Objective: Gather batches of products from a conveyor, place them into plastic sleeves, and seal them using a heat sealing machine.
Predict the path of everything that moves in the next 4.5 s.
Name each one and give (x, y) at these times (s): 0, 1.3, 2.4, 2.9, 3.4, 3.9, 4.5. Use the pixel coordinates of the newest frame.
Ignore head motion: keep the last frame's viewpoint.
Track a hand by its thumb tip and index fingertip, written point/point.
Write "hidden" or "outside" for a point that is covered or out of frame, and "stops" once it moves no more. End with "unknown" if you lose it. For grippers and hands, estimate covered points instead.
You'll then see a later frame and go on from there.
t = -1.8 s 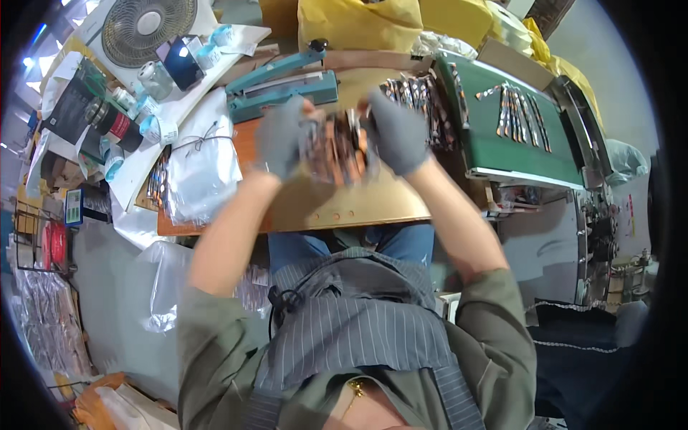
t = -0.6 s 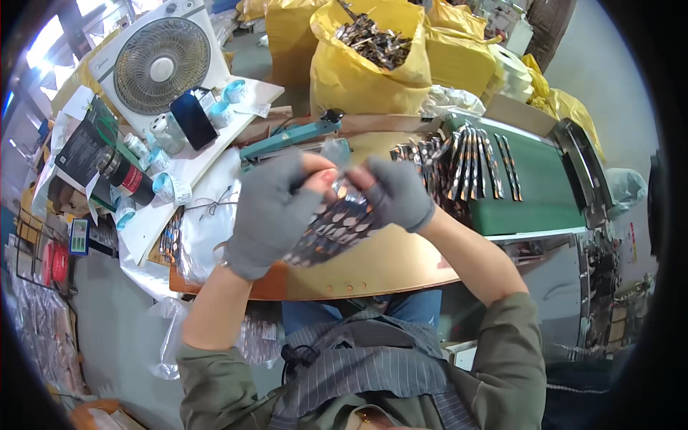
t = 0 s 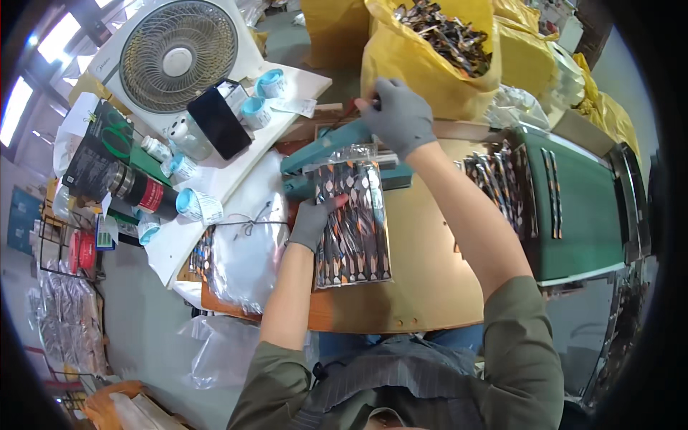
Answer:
clear sleeve filled with patterned packets: (351, 224) (341, 248) stops
teal heat sealer lever: (328, 146) (346, 149) stops
bundle of patterned stick packets: (497, 193) (466, 212) (433, 274) (404, 352) (400, 359) (395, 354) (403, 326)
clear plastic sleeve: hidden hidden hidden hidden (265, 275) (342, 265) (393, 300)
left hand: (344, 198)/(339, 190) (450, 184)/(430, 178) (430, 289)/(411, 222) (400, 336)/(408, 307) (242, 252)/(251, 251) (330, 228)/(334, 238) (381, 311)/(378, 300)
right hand: (361, 101)/(377, 102) (490, 192)/(503, 193) (437, 300)/(453, 217) (396, 306)/(386, 301) (392, 296)/(369, 287) (381, 286)/(364, 256) (404, 326)/(410, 314)

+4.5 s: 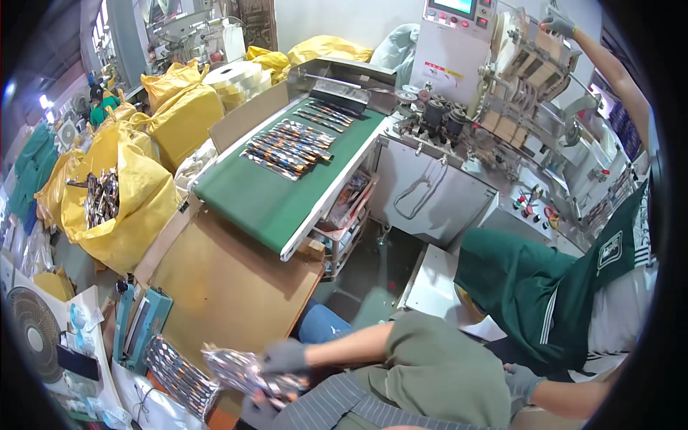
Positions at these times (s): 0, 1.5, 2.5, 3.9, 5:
bundle of patterned stick packets: (256, 376) (179, 363) (184, 351) outside hidden
clear plastic sleeve: (239, 369) (172, 355) (178, 347) hidden hidden
left hand: (241, 382)/(234, 378) (168, 351)/(154, 341) (174, 381)/(170, 388) outside (195, 386)/(202, 385)
right hand: (267, 373)/(266, 362) (136, 310)/(139, 303) (138, 284)/(141, 276) outside (214, 376)/(210, 365)

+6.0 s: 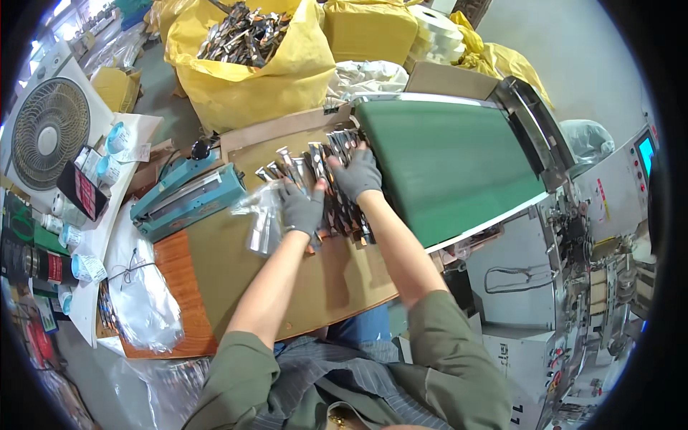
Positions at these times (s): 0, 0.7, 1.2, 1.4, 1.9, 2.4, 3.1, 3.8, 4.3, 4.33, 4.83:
bundle of patterned stick packets: (328, 188) (287, 235) (221, 279) (228, 325) (261, 372) (278, 347) (245, 309) (237, 312) (223, 281) (222, 281) (189, 360)
clear plastic sleeve: (263, 215) (243, 240) (243, 240) (243, 240) (241, 289) (286, 301) (243, 277) (236, 278) (234, 232) (234, 233) (215, 292)
single patterned stick packet: hidden hidden hidden hidden hidden hidden (270, 209) (299, 311) hidden hidden hidden
left hand: (320, 185)/(281, 179) (285, 210)/(291, 208) (248, 293)/(202, 236) (252, 307)/(228, 263) (205, 305)/(214, 297) (275, 373)/(266, 371) (265, 317)/(253, 318) (269, 299)/(259, 299) (168, 244)/(170, 241) (170, 245)/(171, 242) (186, 286)/(196, 276)
right hand: (326, 166)/(362, 145) (284, 208)/(281, 212) (254, 268)/(240, 205) (208, 297)/(208, 227) (237, 311)/(217, 296) (316, 316)/(304, 326) (285, 231)/(288, 221) (297, 311)/(311, 305) (263, 203)/(263, 192) (267, 202)/(268, 191) (236, 276)/(238, 231)

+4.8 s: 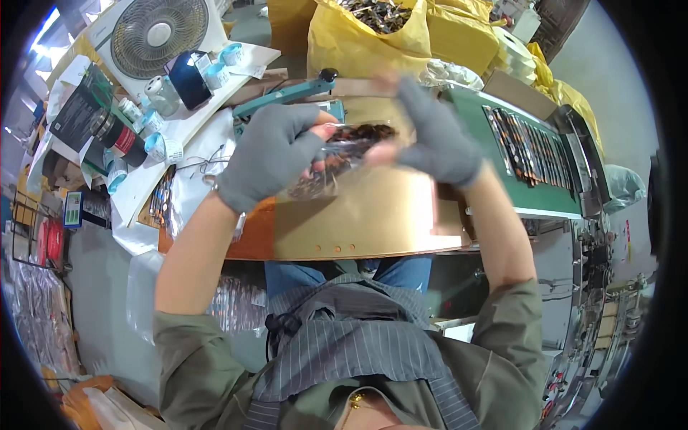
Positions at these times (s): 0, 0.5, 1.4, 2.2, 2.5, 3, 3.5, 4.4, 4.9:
bundle of patterned stick packets: (339, 159) (315, 164) (293, 156) (289, 192) stops
clear plastic sleeve: (339, 156) (318, 164) (292, 158) (283, 181) stops
bundle of patterned stick packets: (525, 148) (525, 148) (525, 148) (525, 148) (525, 148) (525, 148) (416, 145) (401, 157) (402, 159)
clear plastic sleeve: hidden hidden hidden (212, 204) (219, 193) (329, 220) (274, 169) (304, 143) (315, 139)
left hand: (330, 131)/(333, 133) (318, 156)/(315, 154) (285, 157)/(285, 157) (213, 205)/(210, 207) (218, 178)/(228, 189) (312, 213)/(326, 202) (323, 157)/(313, 154) (348, 151)/(330, 139) (353, 149)/(336, 138)
right hand: (375, 135)/(386, 106) (332, 68)/(345, 64) (325, 108)/(338, 96) (361, 221)/(365, 207) (374, 214)/(372, 211) (349, 199)/(353, 196) (409, 144)/(432, 140) (398, 222)/(412, 210) (400, 223)/(415, 212)

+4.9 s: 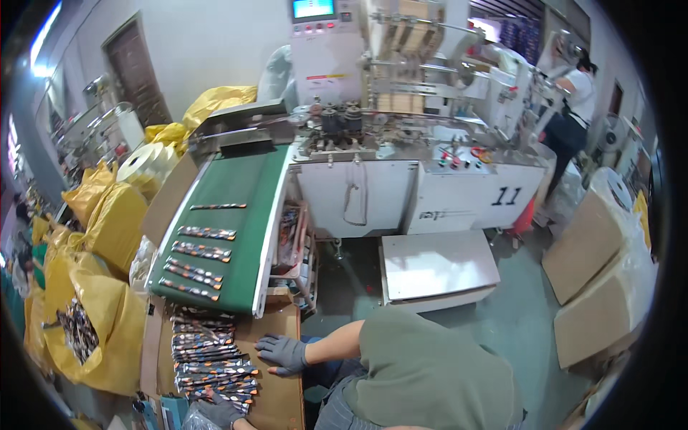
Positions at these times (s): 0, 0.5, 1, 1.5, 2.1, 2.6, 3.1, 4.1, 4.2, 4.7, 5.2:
bundle of patterned stick packets: (212, 360) (207, 362) (209, 365) (209, 362) (206, 359) (206, 374) (207, 405) outside outside (303, 427) (198, 398)
clear plastic sleeve: (198, 419) hidden hidden hidden outside outside outside outside outside (280, 429) (189, 396)
left hand: (206, 391)/(197, 400) (204, 393)/(193, 400) (207, 390)/(199, 403) (206, 390)/(201, 403) (213, 393)/(203, 402) (214, 394)/(203, 406) (205, 398)/(200, 401) outside outside (279, 427)/outside outside/(175, 429)
right hand: (272, 370)/(261, 354) (270, 372)/(258, 356) (269, 372)/(258, 356) (270, 372)/(258, 356) (260, 363)/(243, 349) (180, 337)/(186, 315) (199, 400)/(194, 395) outside outside (285, 414)/(282, 407) (182, 375)/(177, 368)

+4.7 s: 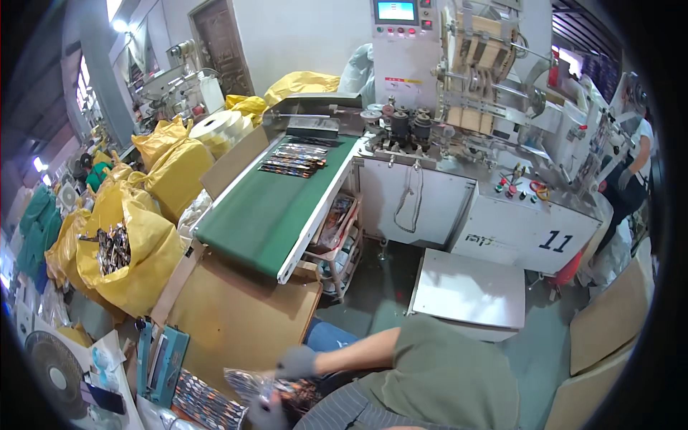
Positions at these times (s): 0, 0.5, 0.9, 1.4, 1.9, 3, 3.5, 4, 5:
bundle of patterned stick packets: (206, 403) (206, 403) (206, 403) (206, 403) (206, 403) (206, 403) (206, 403) (206, 403) (240, 410)
bundle of patterned stick packets: (277, 391) (199, 324) (198, 339) (196, 378) (194, 390) (207, 382) (209, 382) (191, 371) (214, 426)
clear plastic sleeve: (258, 387) (193, 325) (194, 336) (191, 373) (191, 386) (204, 380) (208, 380) (189, 367) (208, 426)
left hand: (257, 384)/(249, 385) (162, 350)/(165, 349) (165, 342)/(170, 339) (195, 382)/(171, 365) (177, 381)/(168, 374) (178, 371)/(182, 372) (178, 372)/(183, 373) (184, 369)/(173, 362) outside
right hand: (270, 376)/(271, 370) (196, 305)/(194, 298) (195, 289)/(191, 274) (156, 348)/(166, 344) (150, 362)/(151, 354) (132, 330)/(134, 322) (155, 327)/(159, 323) (209, 374)/(191, 348) (217, 424)/(208, 419)

